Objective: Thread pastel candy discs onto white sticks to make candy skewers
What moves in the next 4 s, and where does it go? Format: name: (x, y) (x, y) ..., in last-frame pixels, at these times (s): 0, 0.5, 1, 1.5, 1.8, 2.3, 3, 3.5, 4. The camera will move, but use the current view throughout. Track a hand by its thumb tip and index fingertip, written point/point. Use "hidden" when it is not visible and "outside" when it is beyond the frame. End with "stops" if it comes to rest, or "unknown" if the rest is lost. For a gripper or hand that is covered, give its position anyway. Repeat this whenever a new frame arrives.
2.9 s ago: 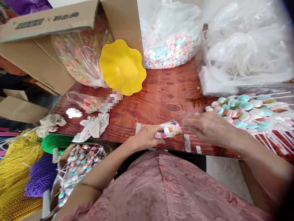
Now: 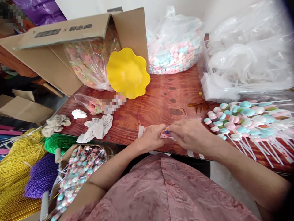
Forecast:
pastel candy skewer on white stick: (165, 133) (172, 129) (170, 135) (162, 143) (163, 140) (163, 135) (164, 129) (164, 133) (166, 133)
clear printed candy wrapper: (164, 133) (172, 132) (166, 142) (157, 147) (158, 144) (160, 139) (163, 133) (163, 136) (163, 137)
left hand: (172, 140)/(167, 136) (172, 126)/(171, 133) (176, 128)/(170, 138) (174, 141)/(163, 144) (169, 144)/(166, 147) (168, 131)/(166, 135) (165, 124)/(166, 128) (167, 129)/(165, 135) (171, 130)/(168, 135)
right hand: (175, 130)/(174, 133) (177, 123)/(174, 122) (176, 129)/(171, 130) (176, 138)/(167, 135) (173, 141)/(173, 144) (184, 120)/(182, 124) (168, 123)/(162, 122) (167, 128)/(168, 124) (171, 130)/(175, 133)

